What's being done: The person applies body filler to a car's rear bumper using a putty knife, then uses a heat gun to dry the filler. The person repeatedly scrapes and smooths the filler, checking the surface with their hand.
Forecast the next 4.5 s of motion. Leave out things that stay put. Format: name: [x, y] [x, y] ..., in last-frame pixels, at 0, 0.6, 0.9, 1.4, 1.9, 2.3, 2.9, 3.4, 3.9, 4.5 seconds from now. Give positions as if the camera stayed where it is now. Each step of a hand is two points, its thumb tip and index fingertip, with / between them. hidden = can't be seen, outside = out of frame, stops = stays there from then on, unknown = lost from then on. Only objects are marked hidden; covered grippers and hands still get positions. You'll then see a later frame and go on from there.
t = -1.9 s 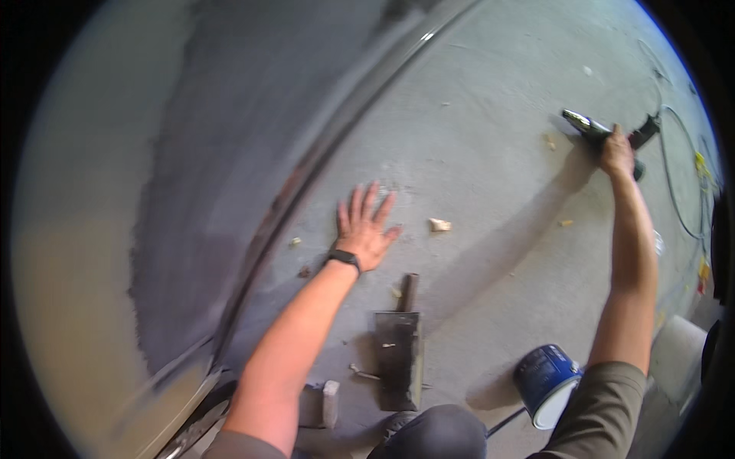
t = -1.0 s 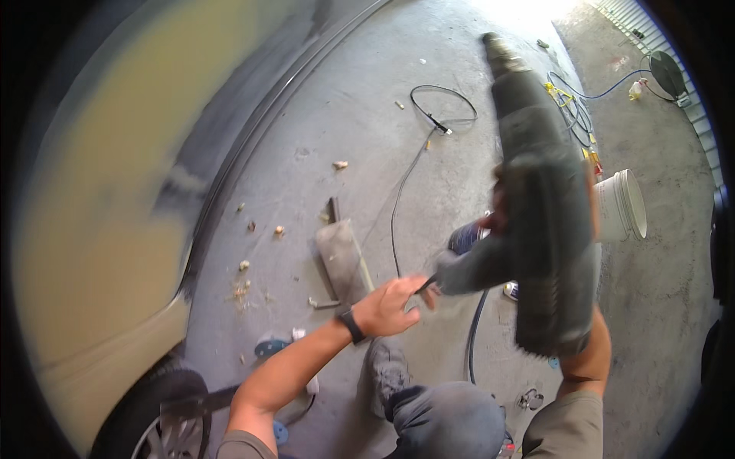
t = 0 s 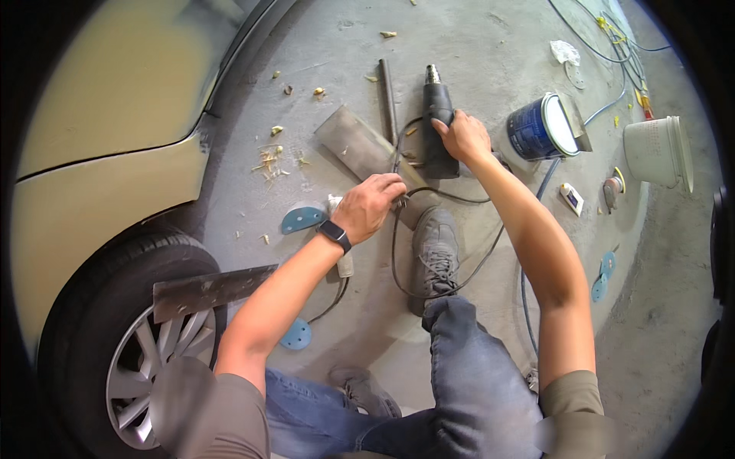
dark grey heat gun: [439, 126] [440, 129] [440, 129] [440, 129] [440, 129] [443, 129] [496, 114] [691, 199] [402, 122] [374, 120]
white power strip: [342, 250] [342, 233] [342, 228] [341, 222] [343, 230] [337, 233] stops
left hand: [388, 198]/[400, 186] [344, 249]/[332, 229] [340, 248]/[330, 226] [345, 243]/[328, 221] [346, 253]/[328, 227] [361, 285]/[344, 256] [252, 346]/[235, 321] [272, 331]/[258, 303] [129, 376]/[78, 339] unknown
right hand: [432, 126]/[452, 117] [369, 226]/[381, 221] [366, 219]/[382, 222] [365, 219]/[381, 225] [386, 205]/[389, 198] [472, 162]/[470, 136] [510, 167]/[527, 130] [643, 329]/[652, 309] [430, 193]/[419, 173] [404, 174]/[389, 155]

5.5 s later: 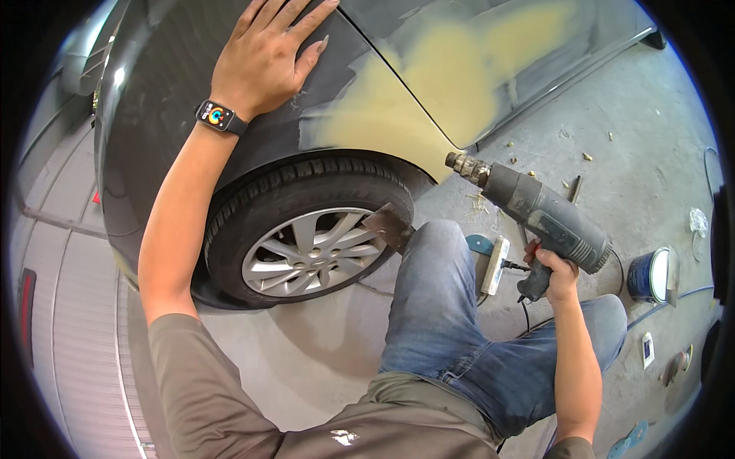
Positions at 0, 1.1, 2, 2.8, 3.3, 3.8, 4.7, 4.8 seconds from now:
dark grey heat gun: [536, 210] [551, 205] [554, 203] [540, 215] [545, 208] [544, 203] [559, 207] [561, 210]
left hand: [320, 44]/outside outside unknown
right hand: [540, 255]/[535, 239] [555, 248]/[550, 235] [559, 250]/[552, 234] [542, 253]/[538, 239] [541, 248]/[538, 230] [540, 244]/[538, 231] [564, 253]/[560, 237] [566, 256]/[561, 240]

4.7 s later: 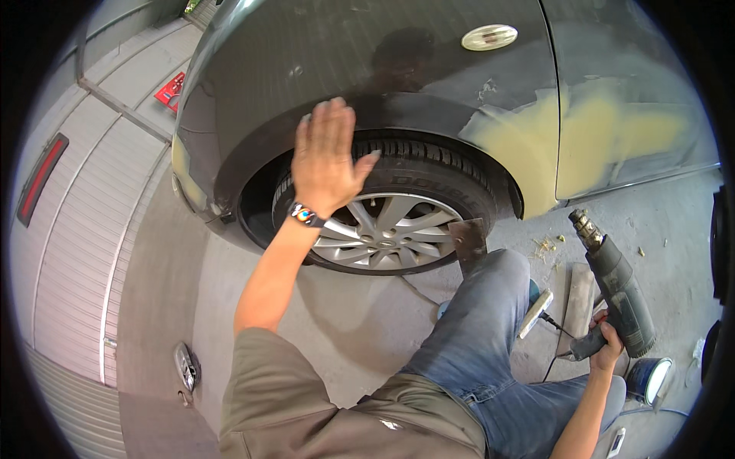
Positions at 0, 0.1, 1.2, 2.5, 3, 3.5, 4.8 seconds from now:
left hand: [374, 155]/[345, 107] [331, 162]/[290, 128] [389, 130]/[348, 74] [504, 46]/[511, 25] [497, 43]/[508, 27] [496, 48]/[519, 26] [533, 165]/[564, 148]

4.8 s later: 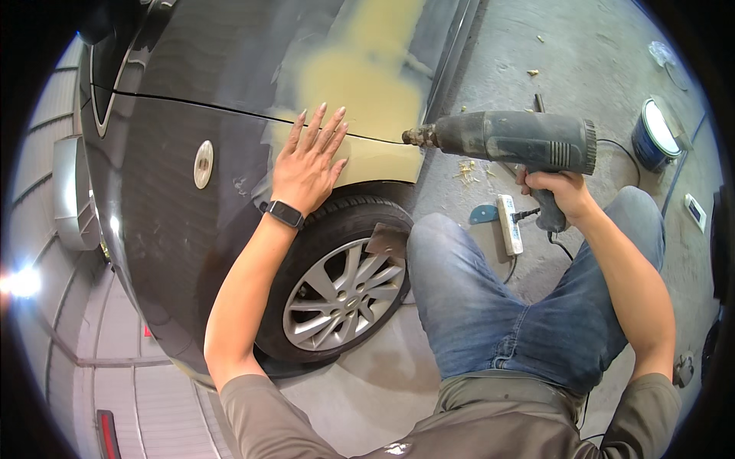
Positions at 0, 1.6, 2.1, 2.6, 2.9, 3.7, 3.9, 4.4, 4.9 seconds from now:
dark grey heat gun: [511, 138] [515, 131] [524, 124] [543, 120] [545, 119] [565, 127] [564, 128] [552, 135] [556, 140]
left hand: [344, 161]/[346, 123] [353, 148]/[356, 111] [341, 150]/[337, 106] [343, 66]/[328, 26] [358, 156]/[345, 107] [397, 161]/[393, 118] [391, 118]/[387, 79] [391, 132]/[386, 91] [400, 104]/[401, 71]
right hand: [530, 181]/[522, 173] [534, 177]/[526, 172] [539, 169]/[532, 166] [551, 163]/[541, 161] [551, 160]/[544, 153] [566, 172]/[559, 166] [565, 173]/[559, 167] [552, 179]/[548, 185] [555, 182]/[551, 188]

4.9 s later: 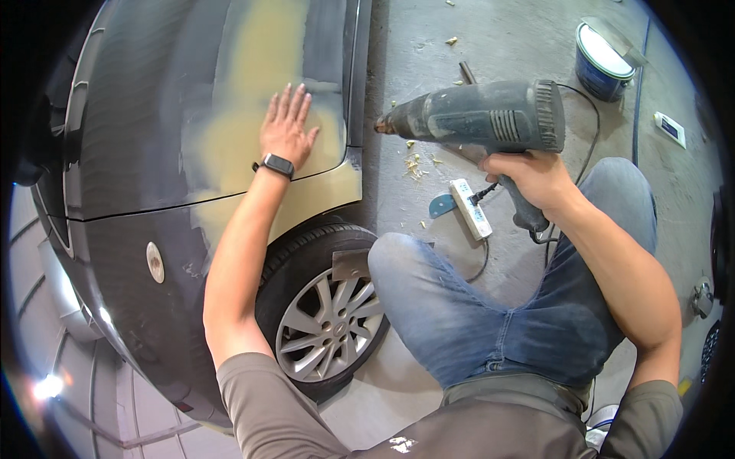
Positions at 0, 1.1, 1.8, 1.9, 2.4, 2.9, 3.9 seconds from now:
dark grey heat gun: [477, 115] [456, 119] [445, 110] [445, 110] [442, 108] [437, 117] [423, 132]
left hand: [318, 129]/[308, 95] [332, 188]/[324, 155] unknown
right hand: [489, 162]/[487, 169] [469, 162]/[470, 167] [465, 153]/[459, 156] [464, 153]/[459, 155] [464, 150]/[458, 152] [458, 158]/[455, 160] [451, 173]/[446, 175]

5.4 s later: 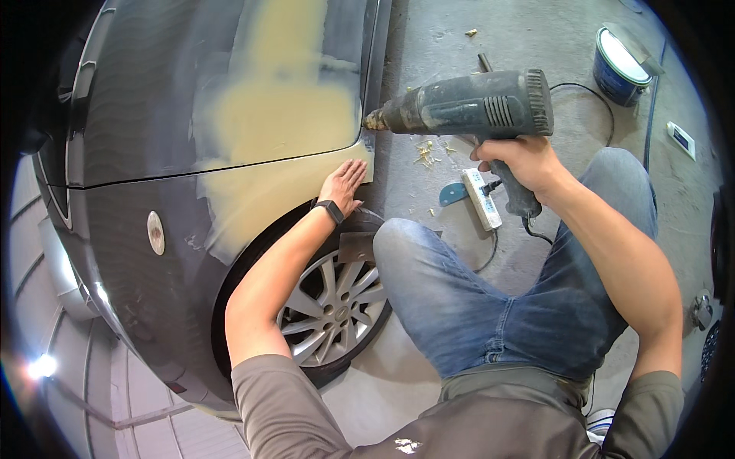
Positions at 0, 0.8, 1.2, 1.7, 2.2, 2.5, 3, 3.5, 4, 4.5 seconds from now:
dark grey heat gun: [466, 106] [447, 121] [465, 112] [509, 109] [477, 98] [468, 101] [462, 109] [449, 114] [437, 133] [450, 125]
left hand: [359, 203]/[363, 169] [256, 279]/[255, 226] [319, 225]/[328, 182] [361, 209]/[370, 177] [311, 216]/[317, 171] [263, 233]/[264, 181] unknown
right hand: [482, 151]/[479, 155] [472, 160]/[469, 160] [478, 158]/[475, 158] [519, 164]/[511, 160] [498, 142]/[491, 143] [493, 139]/[489, 142] [486, 153]/[482, 150] [489, 156]/[478, 154] [481, 172]/[468, 166] [487, 166]/[475, 163]

